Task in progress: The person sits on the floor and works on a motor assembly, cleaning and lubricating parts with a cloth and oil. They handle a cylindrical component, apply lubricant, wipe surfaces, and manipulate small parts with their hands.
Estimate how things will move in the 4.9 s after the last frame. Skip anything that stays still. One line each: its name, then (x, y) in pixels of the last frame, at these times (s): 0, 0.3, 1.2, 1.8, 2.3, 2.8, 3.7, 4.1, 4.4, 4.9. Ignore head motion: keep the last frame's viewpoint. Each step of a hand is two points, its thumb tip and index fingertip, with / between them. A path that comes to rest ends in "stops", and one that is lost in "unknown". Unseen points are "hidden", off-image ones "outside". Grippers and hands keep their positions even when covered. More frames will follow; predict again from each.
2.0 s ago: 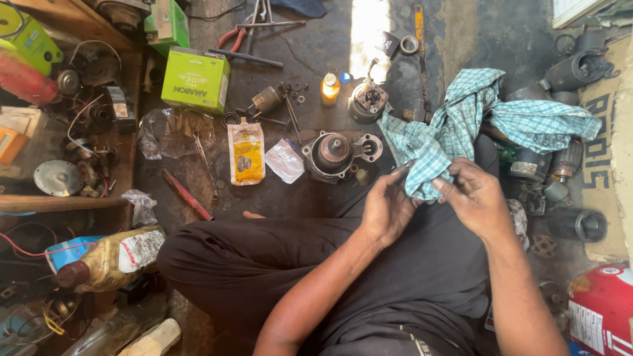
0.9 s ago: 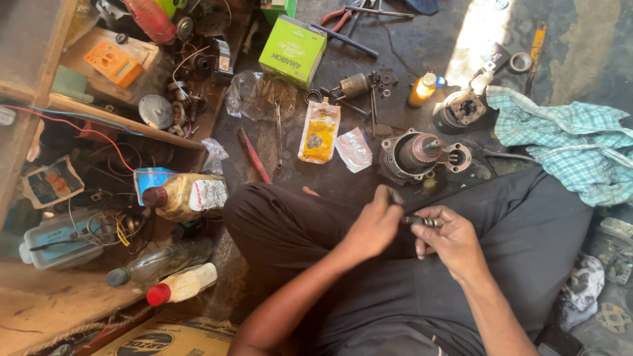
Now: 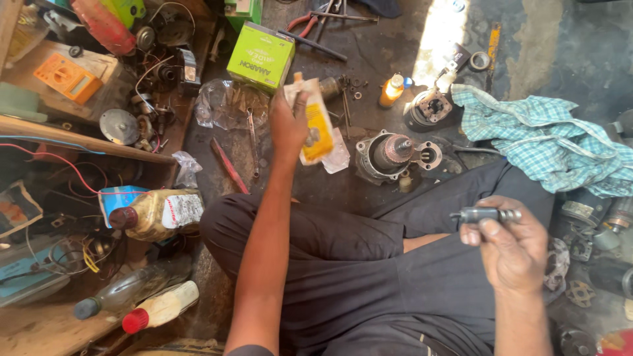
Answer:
metal plunger with spring: (487, 215) (506, 211) (470, 201) (502, 204) (513, 184) (469, 150) (440, 147) (445, 142) (447, 140) (444, 147)
yellow grease pouch: (313, 121) (379, 203) (406, 202) (395, 182) (299, 138) (285, 125) (292, 129) stops
left hand: (307, 93)/(294, 91) (384, 192)/(390, 174) (408, 212)/(422, 191) (387, 194)/(399, 169) (303, 125)/(298, 114) (325, 126)/(313, 97) (358, 158)/(348, 121) (361, 161)/(352, 124) (360, 161)/(352, 124) (397, 183)/(385, 122)
right hand: (489, 225)/(483, 209) (502, 222)/(504, 205) (459, 214)/(468, 192) (506, 218)/(506, 195) (507, 198)/(519, 188) (465, 160)/(474, 133) (442, 161)/(434, 135) (444, 157)/(442, 130) (440, 153)/(446, 130) (434, 153)/(450, 139)

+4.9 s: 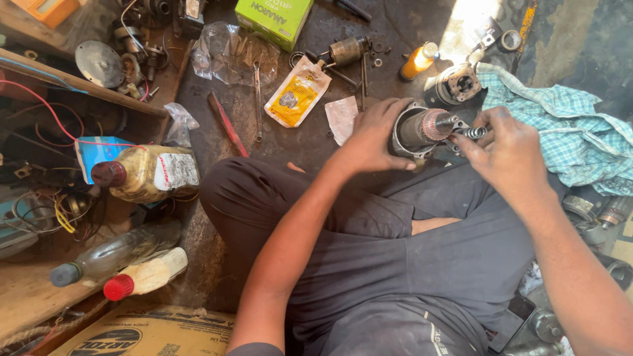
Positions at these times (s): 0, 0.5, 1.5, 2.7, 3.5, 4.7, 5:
left hand: (411, 167)/(408, 98) (414, 165)/(412, 100) (411, 172)/(412, 107) (411, 173)/(411, 110) (435, 164)/(444, 117) (437, 169)/(437, 111) (436, 165)/(438, 116)
right hand: (458, 138)/(479, 125) (453, 138)/(463, 127) (443, 119)/(442, 136) (441, 120)/(443, 137) (440, 113)/(443, 124) (442, 109)/(442, 140) (446, 104)/(444, 135)

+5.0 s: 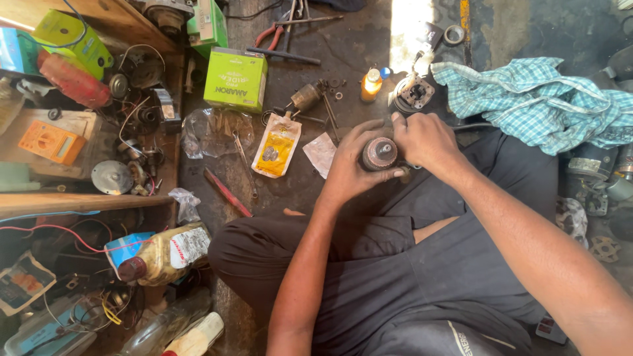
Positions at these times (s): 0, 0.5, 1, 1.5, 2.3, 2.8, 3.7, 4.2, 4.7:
blue checked cloth: (529, 101) (529, 101) (529, 101) (529, 101) (556, 101) (564, 192) (531, 231) (507, 228) hidden
cylindrical metal solenoid: (306, 96) (306, 96) (306, 96) (306, 96) (299, 98) (346, 202) (431, 247) (415, 249) (393, 240)
left hand: (401, 176)/(386, 132) (401, 176)/(389, 134) (402, 174)/(389, 135) (396, 172)/(383, 133) (306, 112)/(292, 88) (309, 193)/(355, 182) (413, 229)/(437, 221) (433, 253)/(432, 218) (405, 246)/(394, 216)
right hand: (396, 115)/(410, 141) (395, 120)/(407, 145) (395, 124)/(405, 133) (403, 109)/(403, 135) (574, 122)/(586, 123) (568, 192)/(570, 188) (479, 217)/(478, 210) (442, 252)/(445, 237) unknown

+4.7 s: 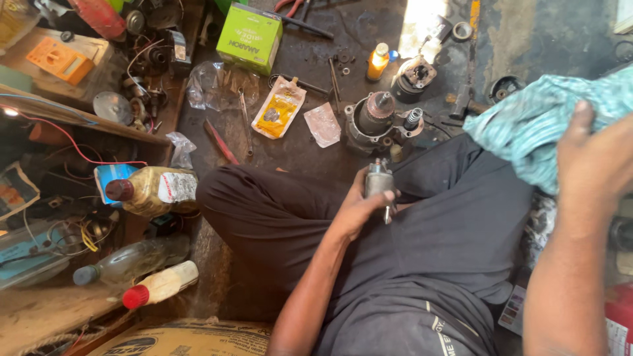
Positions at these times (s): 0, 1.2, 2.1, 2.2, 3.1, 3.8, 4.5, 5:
cylindrical metal solenoid: (379, 185) (410, 198) (442, 185) (438, 180) (422, 189) (412, 189) stops
blue hacksaw blade: hidden hidden hidden hidden (472, 184) (459, 181) (452, 181) (449, 173)
left hand: (389, 193)/(383, 169) (411, 218)/(404, 182) (445, 191)/(433, 153) (445, 197)/(431, 158) (415, 201)/(413, 170) (409, 205)/(394, 176) (415, 203)/(402, 178) (416, 202)/(398, 178)

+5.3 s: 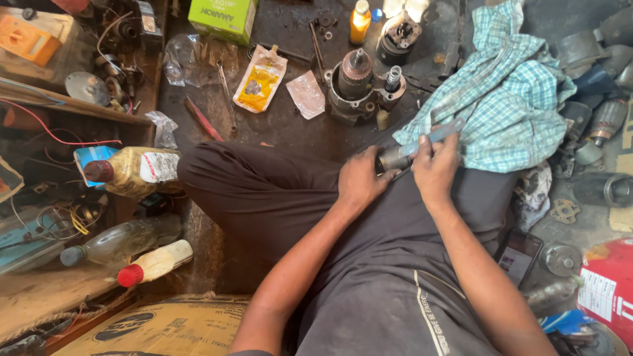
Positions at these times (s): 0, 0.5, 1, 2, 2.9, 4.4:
blue hacksaw blade: (431, 137) (428, 135) (415, 140) (415, 138) (411, 140) (420, 134)
right hand: (415, 141)/(424, 131) (419, 134)/(427, 124) (402, 151)/(411, 136) (406, 148)/(415, 137) stops

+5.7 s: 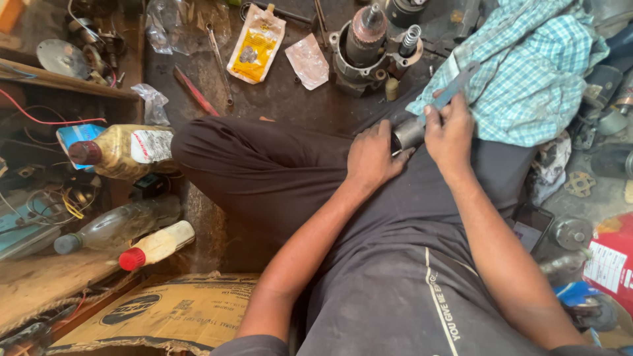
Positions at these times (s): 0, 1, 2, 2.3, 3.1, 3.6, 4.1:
blue hacksaw blade: (449, 92) (430, 109) (452, 101) (457, 96) (444, 107) (456, 95) (457, 97)
left hand: (412, 152)/(390, 132) (410, 153)/(392, 131) (414, 148)/(396, 122) stops
right hand: (422, 114)/(428, 103) (421, 116)/(428, 106) (429, 117)/(434, 117) stops

